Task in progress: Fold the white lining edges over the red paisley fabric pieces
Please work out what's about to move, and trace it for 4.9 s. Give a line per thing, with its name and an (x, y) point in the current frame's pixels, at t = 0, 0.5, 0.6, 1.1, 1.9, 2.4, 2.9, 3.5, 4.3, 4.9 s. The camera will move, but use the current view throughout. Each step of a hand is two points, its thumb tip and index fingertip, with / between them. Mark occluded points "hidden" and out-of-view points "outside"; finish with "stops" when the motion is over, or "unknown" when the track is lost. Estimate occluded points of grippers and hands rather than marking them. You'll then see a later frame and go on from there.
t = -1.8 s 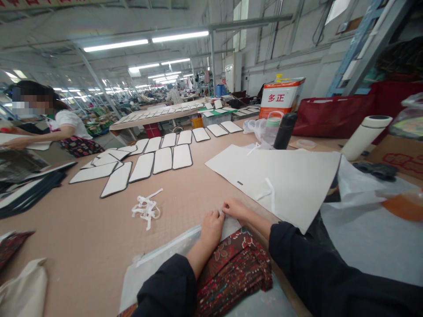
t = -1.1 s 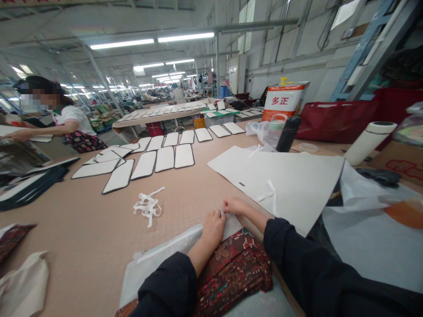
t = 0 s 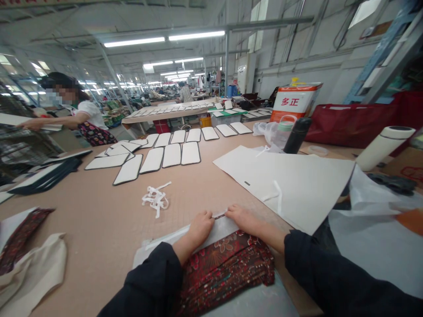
red paisley fabric piece with white lining: (215, 248) (199, 259) (195, 261) (170, 278) (162, 279) (158, 280) (161, 283) (164, 286) (162, 281) (159, 279)
left hand: (212, 223)/(212, 225) (177, 242)/(179, 243) (169, 245)/(172, 247) (159, 251)/(161, 253) (142, 266)/(147, 261) (143, 266)/(147, 263) (143, 267)/(147, 263) (141, 261)/(140, 256) (143, 259)/(142, 257) (143, 261)/(147, 254)
right hand: (231, 217)/(227, 220) (231, 221)/(225, 221) (231, 222)/(225, 223) (181, 237)/(177, 241) (155, 258)/(155, 257) (150, 260)/(152, 261) (161, 258)/(160, 257) (160, 252)/(159, 253) (150, 246)/(147, 251) (150, 246)/(147, 248)

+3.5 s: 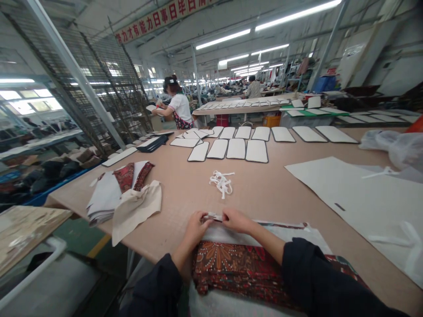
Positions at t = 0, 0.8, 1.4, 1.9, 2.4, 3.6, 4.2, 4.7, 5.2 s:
red paisley fabric piece with white lining: (248, 247) (243, 244) (241, 242) (243, 241) (244, 242) (278, 263) (272, 262) stops
red paisley fabric piece with white lining: hidden hidden hidden hidden hidden (253, 230) (256, 231) (265, 231) (254, 231)
left hand: (210, 220)/(209, 216) (211, 219)/(210, 217) (211, 221)/(213, 218) (211, 222)/(214, 218) (213, 221)/(215, 219) (232, 257)/(231, 260) (249, 226)/(250, 222) (251, 232)/(250, 232) (256, 245)/(252, 243)
right hand: (225, 222)/(224, 222) (215, 213)/(212, 215) (215, 213)/(212, 213) (214, 212)/(213, 213) (216, 208)/(213, 209) (287, 241)/(283, 241) (265, 224)/(264, 225) (284, 232)/(286, 225) unknown

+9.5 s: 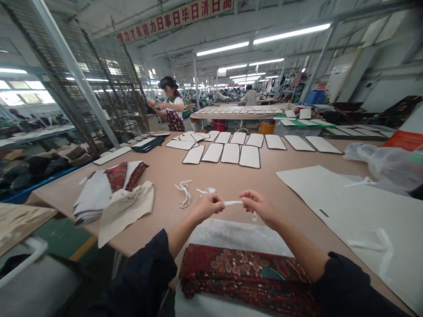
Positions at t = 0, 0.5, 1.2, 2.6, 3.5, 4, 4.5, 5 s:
white tape strip: (233, 203) (225, 223) (226, 222) (240, 224) (254, 225) (257, 224) stops
left hand: (224, 205)/(222, 207) (202, 220)/(204, 222) (202, 221)/(203, 220) (232, 230)/(234, 225) (235, 231)/(242, 226) (246, 232)/(255, 226) stops
right hand: (241, 201)/(239, 198) (249, 224)/(246, 225) (249, 226)/(248, 229) (248, 225)/(248, 227) (280, 225)/(277, 227) (282, 228)/(279, 229) (296, 229)/(291, 229) (296, 230)/(292, 229)

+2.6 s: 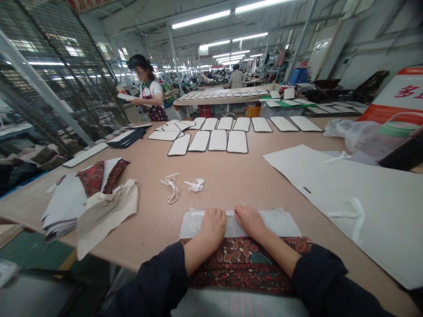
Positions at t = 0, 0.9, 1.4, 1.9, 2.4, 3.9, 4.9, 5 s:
white tape strip: (229, 213) (243, 212) (245, 211) (247, 210) (247, 210) (234, 211) stops
left hand: (221, 221)/(223, 216) (224, 222)/(231, 216) (235, 221)/(244, 213) (235, 220)/(243, 214) (234, 220)/(243, 214) (194, 220)/(199, 217) (274, 209)/(274, 209) (275, 209)/(275, 208)
right hand: (237, 213)/(237, 215) (267, 209)/(264, 211) (269, 211)/(266, 212) (281, 210)/(278, 211) (282, 211)/(279, 210) (288, 219)/(277, 216) (284, 209)/(281, 201) (283, 209)/(279, 200)

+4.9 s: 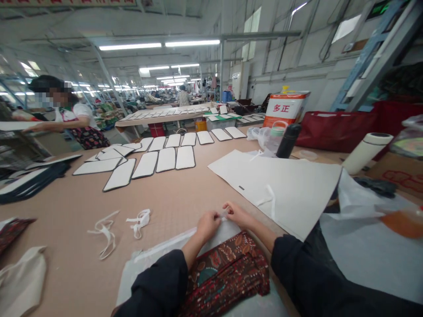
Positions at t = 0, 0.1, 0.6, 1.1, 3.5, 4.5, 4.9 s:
red paisley fabric piece with white lining: (195, 243) (195, 240) (201, 236) (197, 237) (176, 263) (172, 260) (171, 261)
left hand: (219, 221)/(220, 220) (220, 220)/(221, 218) (223, 220)/(224, 219) (222, 222)/(224, 218) (176, 244)/(179, 240) (188, 238)/(188, 238) (186, 239)/(188, 240)
right hand: (228, 217)/(224, 209) (227, 216)/(223, 209) (226, 212)/(226, 214) (226, 212)/(225, 213) (224, 223)/(222, 229) (198, 233)/(198, 233) (196, 236)/(197, 238)

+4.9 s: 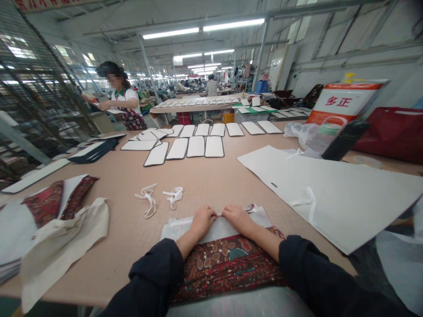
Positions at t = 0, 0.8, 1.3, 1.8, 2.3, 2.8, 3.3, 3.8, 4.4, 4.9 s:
red paisley fabric piece with white lining: (217, 226) (213, 228) (212, 230) (212, 231) (215, 230) (211, 230) (216, 226) (207, 230) (213, 224) (210, 229)
white tape strip: (218, 215) (211, 215) (208, 217) (208, 218) (213, 218) (213, 218) (214, 215) (208, 217) stops
left hand: (216, 217)/(217, 219) (199, 226)/(201, 224) (182, 228)/(185, 228) (177, 232)/(179, 231) (172, 237)/(174, 235) (170, 237)/(173, 236) (169, 234)/(176, 232) (170, 230)/(174, 233) (243, 222)/(244, 221) (224, 230)/(226, 223)
right hand: (225, 217)/(225, 219) (225, 223)/(220, 222) (225, 223)/(222, 224) (234, 222)/(230, 225) (179, 228)/(177, 232) (178, 233)/(177, 234) (184, 233)/(183, 231) (248, 221)/(240, 219) (247, 218)/(242, 218) (252, 221)/(241, 216)

